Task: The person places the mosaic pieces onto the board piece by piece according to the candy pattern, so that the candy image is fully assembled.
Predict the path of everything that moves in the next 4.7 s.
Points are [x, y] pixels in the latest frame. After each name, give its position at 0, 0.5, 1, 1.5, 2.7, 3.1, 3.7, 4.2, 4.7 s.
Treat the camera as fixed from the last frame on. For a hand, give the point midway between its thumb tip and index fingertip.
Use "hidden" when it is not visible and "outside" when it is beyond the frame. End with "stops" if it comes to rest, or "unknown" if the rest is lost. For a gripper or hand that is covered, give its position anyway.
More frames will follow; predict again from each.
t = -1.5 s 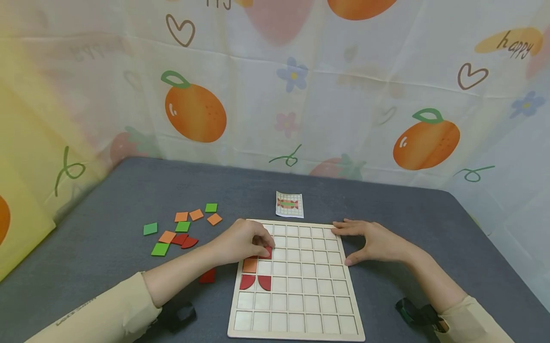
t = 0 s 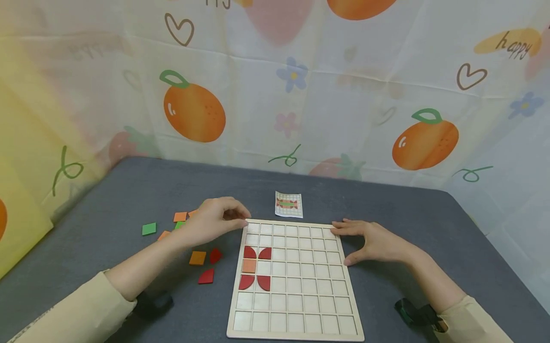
light green square tile: [211, 208] [211, 208] [211, 207] [209, 207] [241, 217] [259, 235] [269, 256] [266, 263] [264, 265]
left hand: [244, 221] [210, 201] [208, 207] [206, 208] [236, 214] [253, 232] [264, 252] [261, 260] [259, 261]

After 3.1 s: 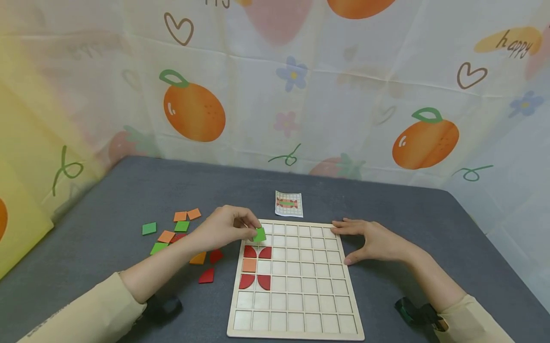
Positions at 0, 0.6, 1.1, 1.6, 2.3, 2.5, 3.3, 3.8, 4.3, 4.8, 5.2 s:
light green square tile: [260, 234] [269, 255] [266, 262] [264, 264] stops
left hand: [253, 232] [264, 252] [261, 260] [259, 261] [259, 263] [259, 262] [226, 210] [180, 202] [149, 224] [147, 228] [150, 223]

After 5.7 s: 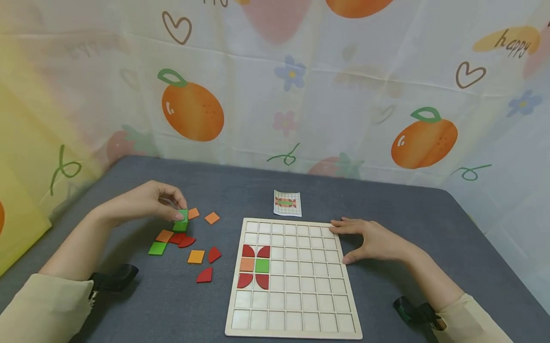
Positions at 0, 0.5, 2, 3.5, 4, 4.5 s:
teal green square tile: [181, 215] [237, 245] [278, 265] stops
left hand: [181, 216] [235, 241] [275, 263] [274, 263] [256, 237] [208, 213]

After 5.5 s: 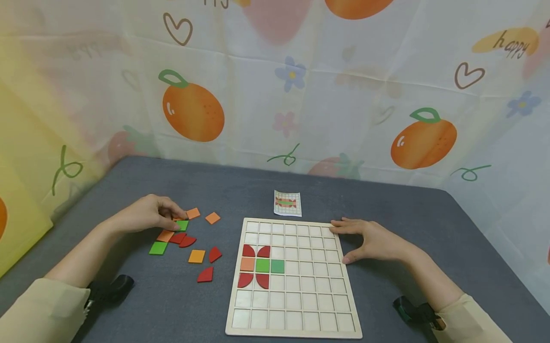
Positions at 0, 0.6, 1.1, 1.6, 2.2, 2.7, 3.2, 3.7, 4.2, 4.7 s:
light green square tile: [182, 225] [181, 225] [182, 225] [188, 216] [218, 217] [257, 241] [282, 260] [292, 266] stops
left hand: [180, 223] [179, 226] [179, 225] [186, 216] [216, 215] [253, 236] [276, 255] [288, 261] [290, 265] [289, 266]

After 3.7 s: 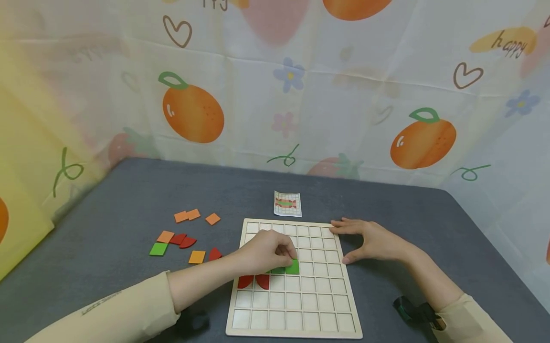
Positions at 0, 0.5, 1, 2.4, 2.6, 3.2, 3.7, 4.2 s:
left hand: [288, 261] [290, 266] [289, 266] [170, 242] [157, 245] [154, 248] [153, 247] [158, 244]

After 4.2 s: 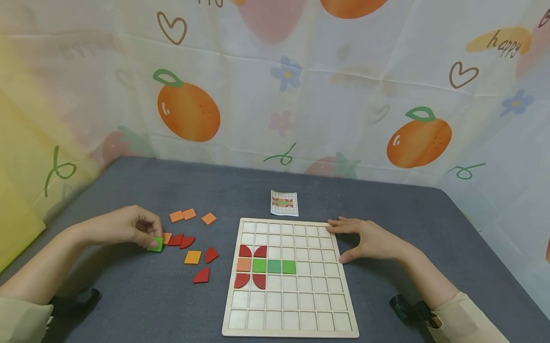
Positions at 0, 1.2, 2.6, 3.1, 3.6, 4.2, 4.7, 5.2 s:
light green square tile: [156, 244] [235, 236] [306, 259] [304, 267] stops
left hand: [153, 244] [232, 235] [301, 257] [299, 264] [298, 265] [298, 260] [288, 234] [238, 209]

